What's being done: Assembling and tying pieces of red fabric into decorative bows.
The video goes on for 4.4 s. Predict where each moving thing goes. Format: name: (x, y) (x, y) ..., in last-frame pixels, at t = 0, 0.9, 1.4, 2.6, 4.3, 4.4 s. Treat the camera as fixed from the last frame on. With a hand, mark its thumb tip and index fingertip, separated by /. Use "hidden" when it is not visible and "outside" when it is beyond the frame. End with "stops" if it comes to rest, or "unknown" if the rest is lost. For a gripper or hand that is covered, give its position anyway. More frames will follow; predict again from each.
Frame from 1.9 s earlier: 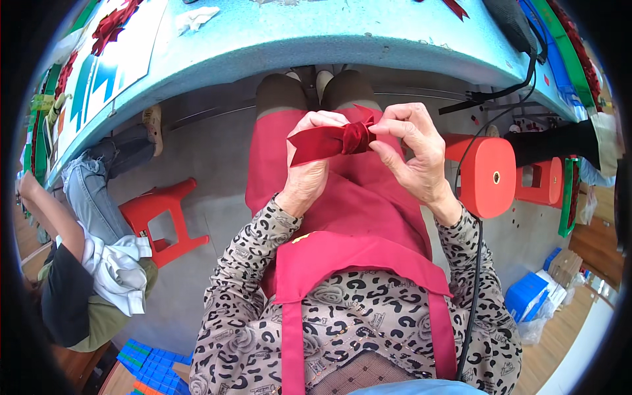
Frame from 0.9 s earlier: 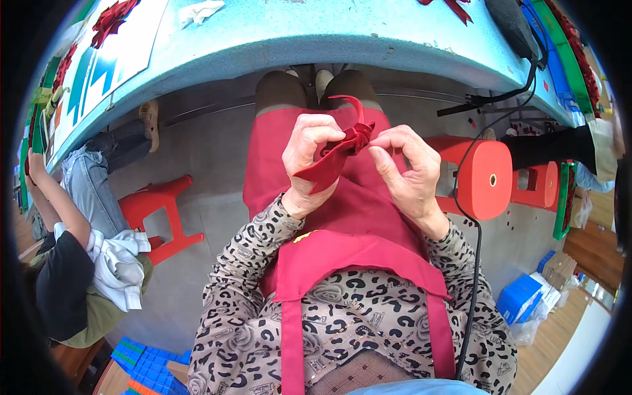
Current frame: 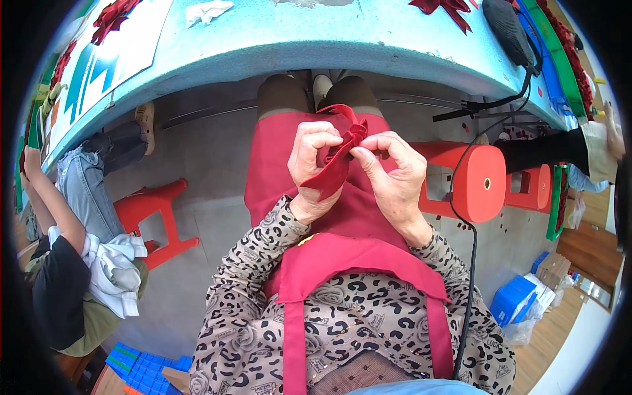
red velvet ribbon bow: (344, 146) (325, 156) (297, 147) (311, 158) (330, 161) (333, 161)
left hand: (351, 147)/(337, 140) (332, 155)/(318, 149) (296, 142)/(288, 138) (310, 154)/(304, 147) (336, 148)/(342, 144) (338, 147)/(345, 143)
right hand: (356, 151)/(363, 147) (344, 152)/(348, 152) (324, 161)/(330, 160) (326, 180)/(327, 178) (355, 153)/(356, 148) (358, 151)/(359, 147)

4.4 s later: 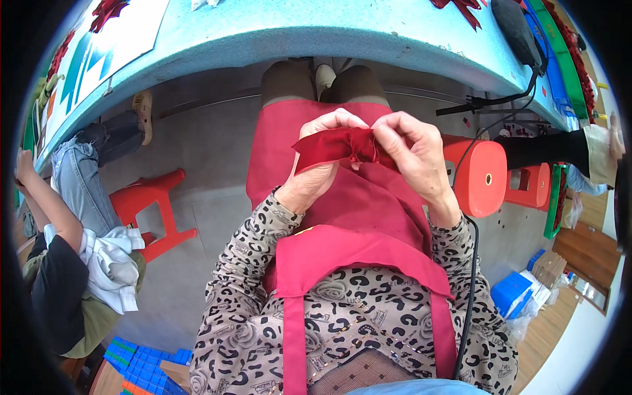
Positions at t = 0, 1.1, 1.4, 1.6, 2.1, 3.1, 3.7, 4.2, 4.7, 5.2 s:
red velvet ribbon bow: (348, 146) (352, 132) (345, 135) (346, 136) (342, 143) (346, 126) (350, 124) (394, 106) (460, 115) (451, 119)
left hand: (355, 129)/(362, 125) (352, 131)/(353, 128) (354, 132)/(345, 128) (355, 134)/(345, 128) (351, 138)/(338, 128) (344, 119)/(342, 115) (352, 119)/(348, 113) (388, 98)/(389, 95) (448, 104)/(449, 101) (439, 111)/(444, 108)
right hand: (378, 135)/(378, 130) (389, 135)/(393, 127) (366, 148)/(372, 141) (363, 149)/(371, 143) (375, 139)/(380, 139) (361, 151)/(374, 147) (365, 136)/(372, 134) (450, 129)/(459, 127) (485, 120)/(481, 104) (506, 122)/(509, 111)

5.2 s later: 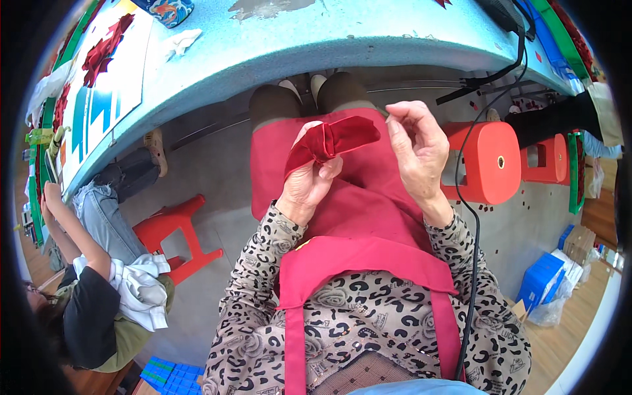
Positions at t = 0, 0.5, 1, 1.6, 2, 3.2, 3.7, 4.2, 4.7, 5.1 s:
red velvet ribbon bow: (329, 140) (325, 144) (322, 144) (326, 148) (327, 149) (324, 156) (319, 156) (323, 165) (328, 152) (324, 147)
left hand: (309, 138)/(323, 131) (318, 132)/(327, 130) (319, 134)/(318, 127) (328, 134)/(327, 127) (330, 136)/(329, 131) (331, 146)/(335, 133) (317, 150)/(321, 136) (327, 155)/(333, 145) (321, 146)/(335, 132) (316, 140)/(328, 127)
right hand: (393, 122)/(392, 109) (352, 155)/(355, 142) (353, 146)/(353, 138) (358, 141)/(358, 135) (358, 138)/(358, 136) (354, 147)/(354, 144) (354, 144)/(355, 144) (349, 157)/(350, 156) (352, 146)/(352, 146) (355, 147)/(358, 142)

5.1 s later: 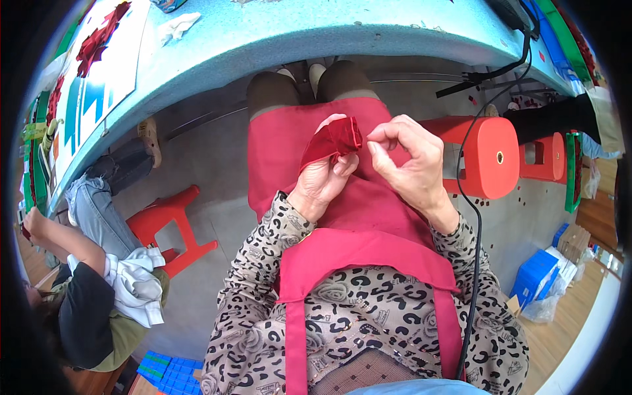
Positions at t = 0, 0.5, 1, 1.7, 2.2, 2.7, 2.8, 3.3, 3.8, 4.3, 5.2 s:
red velvet ribbon bow: (336, 139) (333, 140) (338, 139) (343, 151) (338, 161) (338, 159) (339, 161) (342, 158) (348, 149) (345, 152) (336, 137)
left hand: (328, 132)/(341, 118) (328, 130)/(340, 117) (332, 132)/(339, 114) (348, 142)/(353, 123) unknown
right hand: (374, 142)/(378, 136) (373, 143)/(370, 139) (367, 142)/(367, 139) (371, 144)/(371, 139) (365, 149)/(365, 146) (366, 152)/(366, 149) (368, 153)/(368, 150) (367, 151)/(370, 151) (377, 137)/(379, 143) (372, 138)/(369, 140) (377, 137)/(381, 130)

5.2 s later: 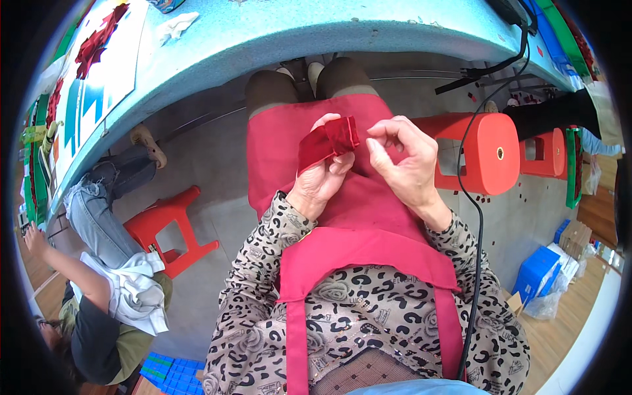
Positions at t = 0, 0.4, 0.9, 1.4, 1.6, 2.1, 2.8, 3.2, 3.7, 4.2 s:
red velvet ribbon bow: (332, 139) (331, 142) (344, 141) (342, 150) (342, 156) (365, 146) (361, 140) (355, 139) (355, 140) (367, 135)
left hand: (317, 127)/(333, 118) (321, 129)/(333, 118) (338, 134)/(345, 117) (336, 145)/(340, 123) (339, 148)/(343, 127) (360, 140)/(359, 121) (355, 131)/(361, 117) (354, 133)/(350, 111) (359, 137)/(354, 113) (369, 129)/(364, 110)
right hand: (372, 139)/(377, 132) (371, 145)/(368, 136) (382, 140)/(381, 135) (376, 149)/(380, 142) (370, 157)/(375, 147) (394, 147)/(399, 146) (391, 143)/(396, 135) (390, 132)/(393, 133) (381, 133)/(384, 122) (394, 128)/(403, 120)

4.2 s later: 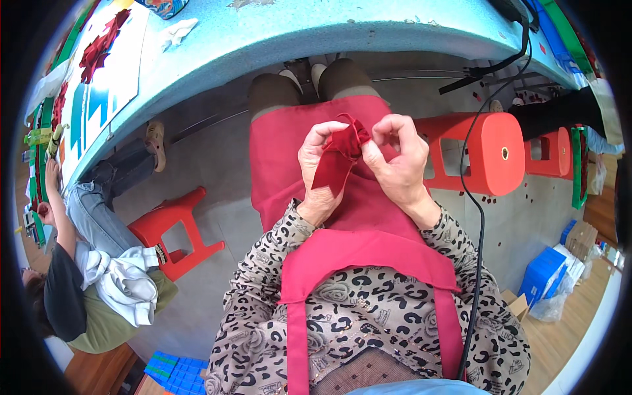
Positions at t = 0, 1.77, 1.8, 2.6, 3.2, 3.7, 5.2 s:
red velvet ribbon bow: (344, 148) (339, 169) (336, 170) (297, 182) (300, 176) (306, 180) (323, 172)
left hand: (346, 142)/(341, 123) (340, 161)/(332, 146) (338, 162)/(330, 147) (302, 175)/(295, 165) (298, 170)/(284, 171) (310, 178)/(291, 181) (321, 165)/(311, 165)
right hand: (370, 140)/(379, 132) (356, 165)/(371, 155) (354, 165)/(370, 152) (306, 185)/(308, 160) (317, 173)/(315, 151) (325, 175)/(319, 157) (353, 159)/(359, 158)

